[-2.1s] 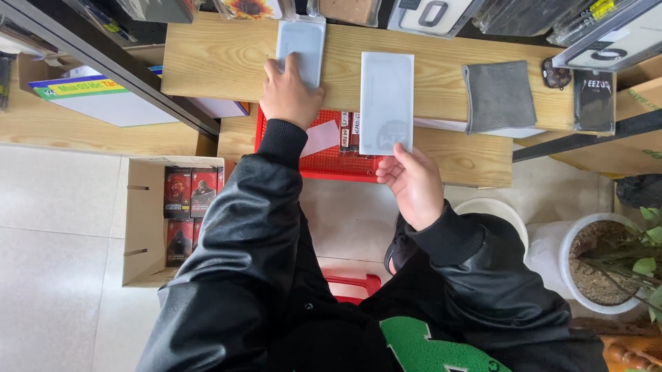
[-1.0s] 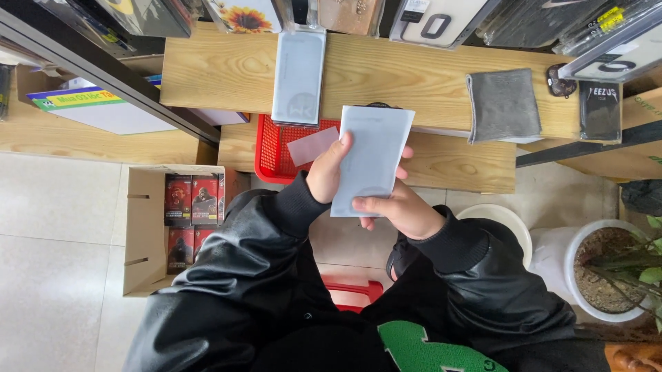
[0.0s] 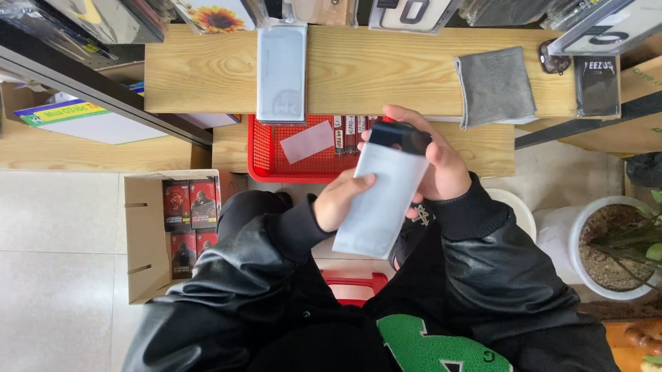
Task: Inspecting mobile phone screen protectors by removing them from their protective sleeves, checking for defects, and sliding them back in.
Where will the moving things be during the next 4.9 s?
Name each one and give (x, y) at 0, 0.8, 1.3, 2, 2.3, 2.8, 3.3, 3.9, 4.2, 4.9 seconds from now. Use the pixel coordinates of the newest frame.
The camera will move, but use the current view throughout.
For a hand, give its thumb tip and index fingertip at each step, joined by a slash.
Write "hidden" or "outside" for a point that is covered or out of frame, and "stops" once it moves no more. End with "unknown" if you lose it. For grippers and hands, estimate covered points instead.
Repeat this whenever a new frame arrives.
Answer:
translucent white protective sleeve: (380, 200) (393, 223) (393, 224) (395, 226) (395, 226) (377, 209) (354, 180) (349, 175) (335, 160) (332, 159)
black glass screen protector with eagle logo: (389, 174) (415, 172) (420, 168) (437, 154) (476, 127) (385, 186) (357, 176) (352, 172) (337, 159) (335, 158)
left hand: (383, 180)/(405, 181) (391, 207)/(425, 198) (395, 212)/(424, 203) (404, 214)/(429, 213) (394, 212)/(430, 212) (363, 158)/(419, 175) (323, 138)/(376, 144) (314, 141)/(338, 130) (297, 120)/(349, 115) (296, 126)/(344, 119)
right hand: (434, 150)/(387, 107) (469, 120)/(420, 102) (481, 111)/(420, 96) (510, 100)/(443, 87) (569, 77)/(510, 65) (436, 111)/(386, 119) (405, 148)/(391, 99) (371, 189)/(352, 133) (347, 224)/(323, 175) (366, 204)/(341, 151)

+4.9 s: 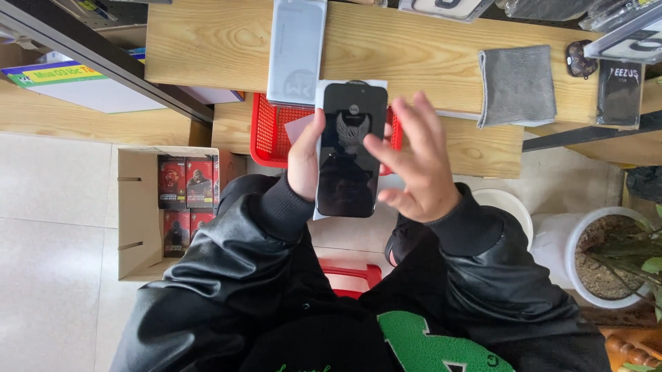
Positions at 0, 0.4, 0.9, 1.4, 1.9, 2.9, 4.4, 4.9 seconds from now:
translucent white protective sleeve: (349, 151) (365, 167) (345, 149) (350, 152) (364, 174) (356, 168) (362, 167) (352, 158)
black glass screen protector with eagle logo: (352, 150) (369, 168) (347, 143) (352, 150) (372, 178) (363, 165) (367, 166) (357, 159)
left hand: (314, 112)/(365, 108) (347, 132)/(397, 139) (309, 107)/(374, 114) (317, 111)/(377, 118) (351, 144)/(364, 127) (339, 127)/(376, 121) (337, 131)/(393, 133) (319, 117)/(371, 121)
right hand: (384, 202)/(361, 143) (392, 185)/(378, 125) (346, 253)/(314, 207) (353, 242)/(320, 199) (410, 177)/(385, 124) (366, 216)/(335, 166) (406, 165)/(412, 99) (390, 187)/(389, 110)

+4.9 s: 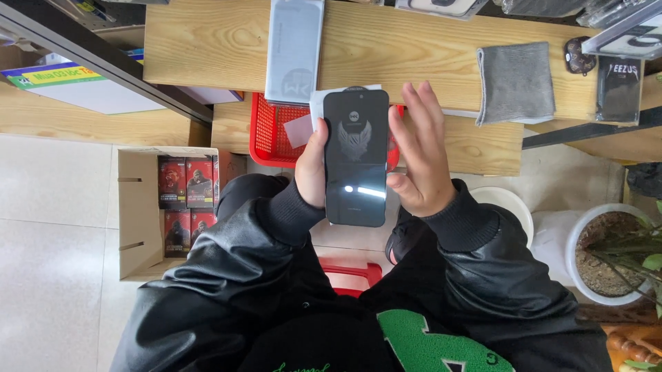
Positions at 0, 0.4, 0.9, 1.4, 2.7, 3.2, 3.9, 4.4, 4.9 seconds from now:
translucent white protective sleeve: (351, 156) (317, 129) (304, 120) (312, 130) (311, 132) (311, 132) (313, 136) (314, 137) (341, 140)
black glass screen protector with eagle logo: (356, 157) (322, 127) (306, 116) (321, 125) (313, 123) (312, 122) (330, 129) (336, 134) (356, 155)
left hand: (317, 115)/(369, 119) (276, 92)/(349, 92) (256, 86)/(315, 62) (273, 93)/(291, 62) (261, 90)/(289, 68) (261, 90)/(289, 68) (302, 97)/(304, 66) (316, 105)/(323, 65) (359, 142)/(358, 87)
right hand: (389, 185)/(387, 108) (372, 212)/(353, 145) (373, 231)/(343, 176) (368, 233)/(339, 186) (381, 220)/(359, 166) (379, 219)/(361, 165) (372, 243)/(339, 196) (374, 254)/(339, 207) (381, 219)/(351, 167)

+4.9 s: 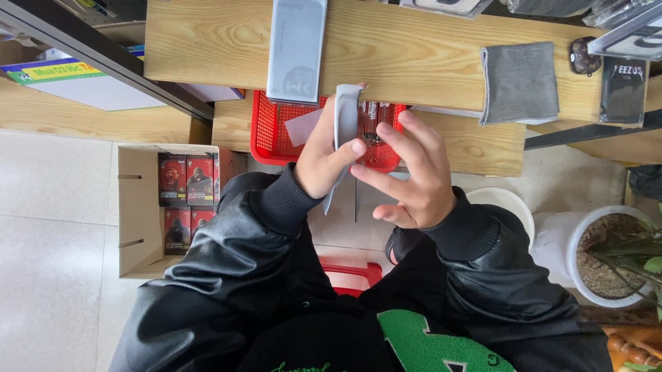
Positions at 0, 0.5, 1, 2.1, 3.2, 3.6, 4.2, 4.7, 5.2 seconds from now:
translucent white protective sleeve: (343, 139) (359, 165) (367, 152) (330, 129) (335, 130) stops
black glass screen protector with eagle logo: (358, 155) (371, 172) (376, 165) (426, 149) (430, 148) (431, 145) (430, 148) (430, 151) (426, 152)
left hand: (362, 142)/(360, 86) (397, 188)/(387, 100) (396, 180)/(377, 98) (332, 131)/(329, 78) (336, 127)/(333, 80) (335, 126)/(332, 80) (336, 123)/(331, 81) (336, 122)/(331, 81) (342, 128)/(335, 80)
right hand: (383, 220)/(353, 167) (396, 196)/(384, 138) (381, 160)/(403, 100) (477, 119)/(409, 109) (482, 120)/(406, 110) (483, 116)/(404, 108) (483, 122)/(405, 113) (482, 131)/(410, 114) (473, 141)/(408, 115)

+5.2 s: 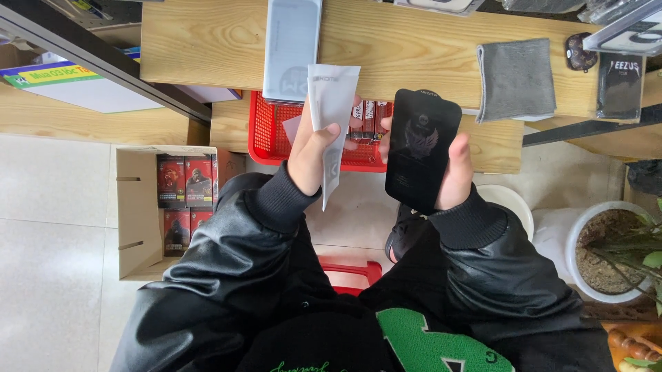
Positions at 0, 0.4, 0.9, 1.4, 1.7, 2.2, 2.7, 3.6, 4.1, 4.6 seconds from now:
translucent white protective sleeve: (333, 130) (350, 140) (367, 155) (331, 144) (331, 142) (328, 146) (325, 155) (323, 167) (320, 159) (324, 170)
black glass screen protector with eagle logo: (422, 151) (407, 149) (393, 137) (339, 106) (340, 104) (335, 114) (337, 132) (329, 142) (329, 135) (333, 146)
left hand: (337, 128)/(331, 79) (375, 152)/(360, 78) (394, 163)/(390, 101) (308, 102)/(364, 98) (305, 97)/(367, 100) (290, 110)/(362, 115) (287, 124)/(361, 142) (277, 135)/(357, 162) (283, 129)/(350, 149) (280, 145)/(354, 164)
right hand: (468, 139)/(404, 114) (435, 148)/(415, 98) (404, 148)/(444, 86) (427, 148)/(422, 142) (426, 139)/(439, 167) (410, 148)/(424, 180) (401, 151)/(405, 182) (398, 158)/(381, 172) (395, 158)/(375, 170) (395, 161)/(375, 171)

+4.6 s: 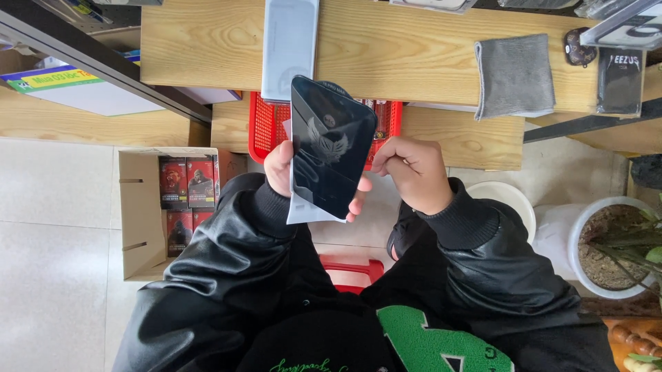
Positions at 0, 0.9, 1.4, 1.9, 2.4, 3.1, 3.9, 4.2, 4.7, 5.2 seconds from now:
translucent white protective sleeve: (321, 168) (365, 139) (367, 128) (368, 149) (354, 168) (352, 153) (351, 146) (361, 148) (373, 137) (359, 164)
black glass screen protector with eagle logo: (330, 145) (392, 130) (428, 135) (427, 153) (404, 164) (449, 117) (442, 113) (434, 117) (398, 122) hidden
left hand: (277, 145)/(351, 162) (383, 168)/(387, 110) (360, 134)/(375, 127) (365, 145)/(368, 132) (365, 140)/(363, 135) (363, 136)/(365, 137) (363, 141)/(370, 135) (370, 147)/(376, 137) (369, 137)/(380, 133) (353, 117)/(374, 123)
right hand: (393, 159)/(373, 169) (415, 160)/(444, 81) (446, 147)/(472, 73) (453, 166)/(469, 81) (415, 170)/(432, 87) (503, 103)/(502, 72) (485, 96)/(489, 83) (460, 101)/(485, 87) (415, 118)/(445, 83) (375, 147)/(380, 114)

